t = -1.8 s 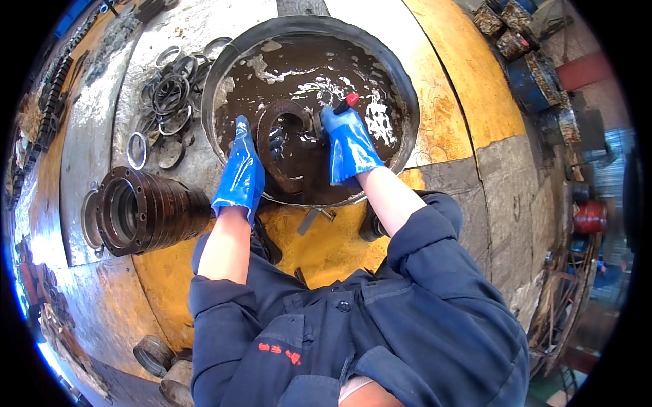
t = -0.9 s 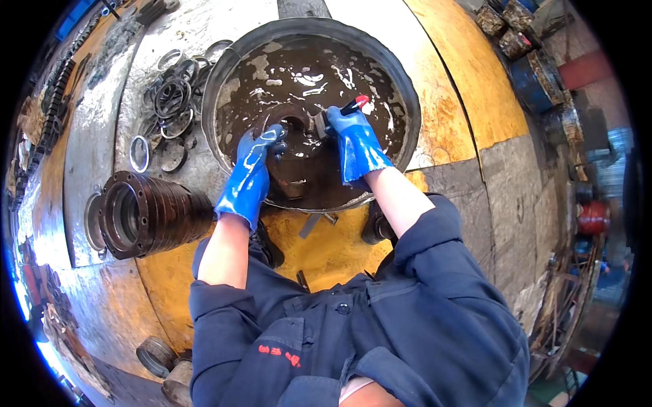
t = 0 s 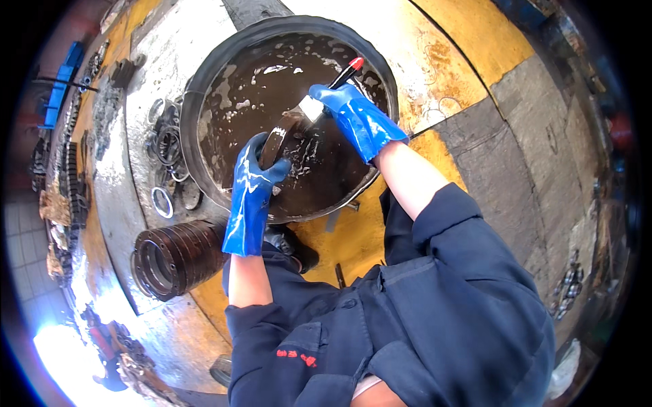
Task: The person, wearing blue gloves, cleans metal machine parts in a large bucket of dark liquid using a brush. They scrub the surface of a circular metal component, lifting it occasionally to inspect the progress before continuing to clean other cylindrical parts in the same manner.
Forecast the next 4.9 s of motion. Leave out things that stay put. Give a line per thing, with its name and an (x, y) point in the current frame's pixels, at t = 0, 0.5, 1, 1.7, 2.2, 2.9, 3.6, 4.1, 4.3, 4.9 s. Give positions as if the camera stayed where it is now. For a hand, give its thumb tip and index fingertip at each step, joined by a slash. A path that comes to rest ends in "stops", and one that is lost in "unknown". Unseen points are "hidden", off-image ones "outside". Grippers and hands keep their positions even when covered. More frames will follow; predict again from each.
paintbrush with red-tipped black handle: (326, 95) (314, 106) (293, 106) (280, 116) (302, 116) (315, 110) (287, 112) (277, 114) (276, 116) (309, 108)
rusty metal flange ring: (283, 142) (282, 157) (258, 164) (261, 167) (278, 152) (265, 164) (260, 155) (260, 159) (262, 158) (275, 157)
left hand: (284, 163)/(268, 137) (293, 127)/(286, 124) (258, 171)/(255, 153) (261, 172)/(256, 151) (280, 164)/(269, 148) (256, 145)/(255, 143) (262, 178)/(249, 160) (265, 176)/(253, 156) (262, 178)/(254, 162) (265, 123)/(270, 122)
right hand: (313, 90)/(316, 104) (310, 105)/(314, 108) (282, 101)/(277, 116) (270, 113)/(260, 120) (292, 109)/(287, 122) (306, 99)/(302, 111) (277, 111)/(276, 121) (266, 111)/(260, 120) (268, 114)/(267, 125) (304, 105)/(303, 113)

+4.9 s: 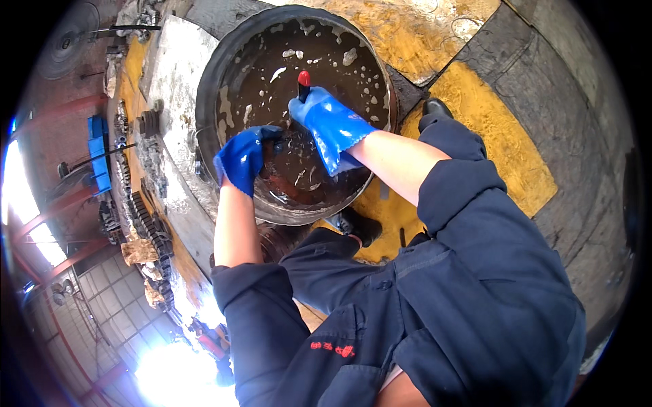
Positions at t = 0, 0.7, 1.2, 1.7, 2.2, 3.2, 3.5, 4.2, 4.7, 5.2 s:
paintbrush with red-tipped black handle: (302, 102) (267, 150) (289, 101) (247, 108) (303, 96) (303, 102) (292, 106) (275, 151) (272, 164) (271, 163)
rusty metal flange ring: (287, 163) (278, 177) (276, 168) (279, 168) (281, 156) (286, 152) (279, 155) (274, 179) (281, 189) (284, 189)
left hand: (263, 139)/(271, 133) (279, 188)/(268, 173) (286, 180)/(272, 165) (295, 175)/(281, 159) (301, 174)/(283, 158) (283, 182)/(286, 177) (278, 188)/(277, 189) (265, 179)/(262, 172) (286, 203)/(288, 189) (292, 220)/(300, 194)
right hand: (294, 103)/(300, 108) (258, 159)/(256, 160) (277, 104)/(291, 113) (238, 113)/(253, 108) (290, 98)/(303, 96) (297, 109)/(307, 108) (293, 111)/(300, 111) (287, 161)/(285, 156) (293, 170)/(285, 163) (296, 169)/(290, 164)

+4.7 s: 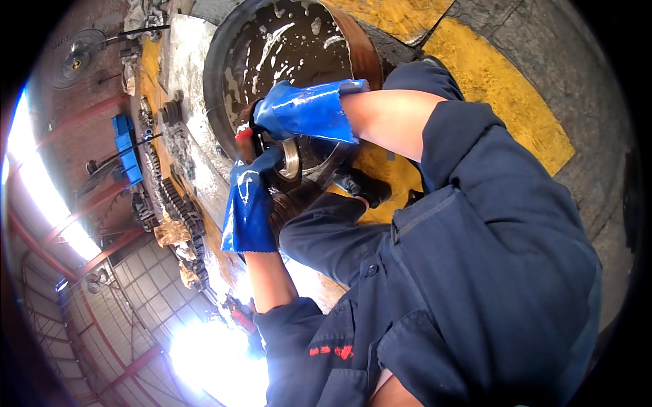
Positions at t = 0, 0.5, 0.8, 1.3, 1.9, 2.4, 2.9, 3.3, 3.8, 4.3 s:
left hand: (268, 157)/(272, 146) (274, 172)/(279, 149) (273, 175)/(276, 149) (274, 171)/(277, 146) (277, 151)/(279, 145) (277, 152)/(276, 146) (278, 148)/(277, 144) stops
right hand: (280, 131)/(273, 126) (283, 130)/(278, 126) (282, 132)/(278, 128) (283, 129)/(280, 124) stops

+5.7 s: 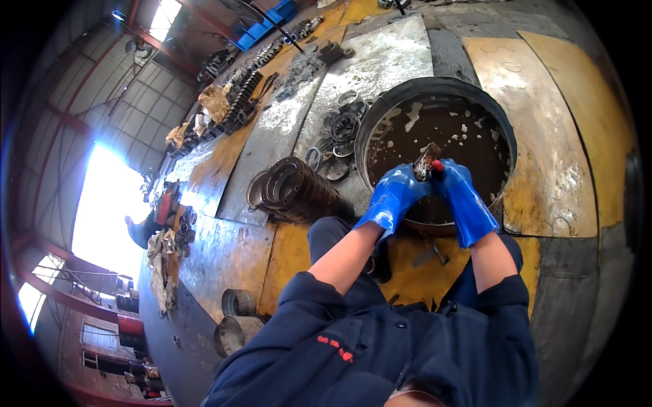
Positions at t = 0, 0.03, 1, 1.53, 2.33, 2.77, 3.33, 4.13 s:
paintbrush with red-tipped black handle: (441, 171) (441, 171) (440, 170) (437, 173) (422, 164) stops

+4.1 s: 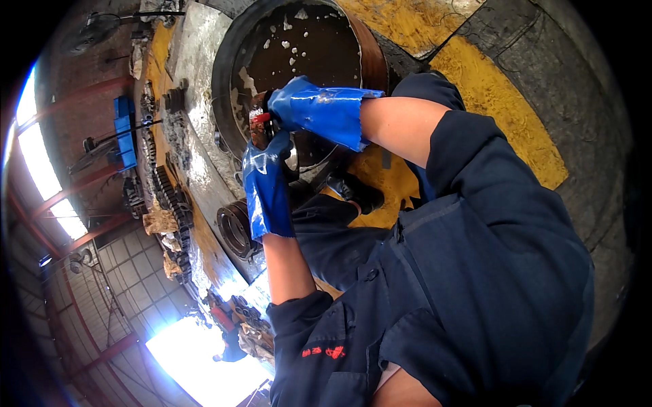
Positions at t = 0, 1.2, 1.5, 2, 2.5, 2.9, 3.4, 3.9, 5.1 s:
paintbrush with red-tipped black handle: (274, 115) (275, 115) (276, 115) (275, 114) (274, 115) (276, 114) (273, 115) (274, 114) (293, 105)

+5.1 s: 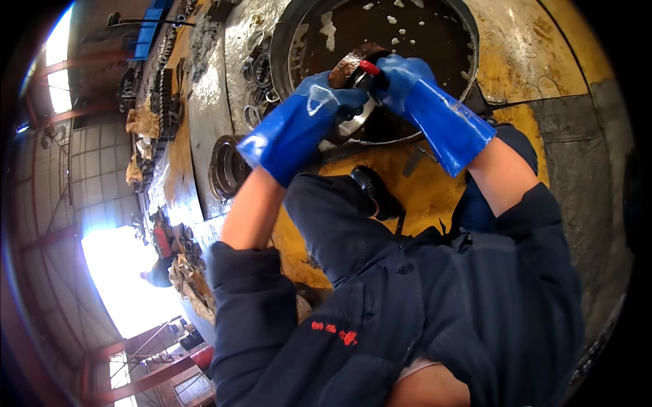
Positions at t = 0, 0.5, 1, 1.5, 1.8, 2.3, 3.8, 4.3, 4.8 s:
paintbrush with red-tipped black handle: (382, 75) (375, 53) (389, 64) (396, 72) (398, 71) (388, 79) (440, 26) (460, 14) (474, 7)
rusty metal flange ring: (354, 92) (225, 125) (219, 168) (233, 173) (227, 171) (226, 167) (221, 167) stops
left hand: (366, 92)/(363, 91) (217, 121)/(217, 112) (224, 170)/(220, 167) (259, 171)/(242, 166) (259, 172)/(240, 164) (254, 171)/(238, 163) (329, 77)/(320, 74) (367, 42)/(356, 44) (407, 47)/(407, 46)
right hand: (369, 82)/(377, 79) (358, 52)/(361, 56) (370, 65)/(375, 72) (383, 69)/(384, 67) (387, 71)/(388, 69) (374, 75)/(376, 75) (430, 31)/(430, 43) (451, 12)/(446, 23) (463, 10)/(456, 20)

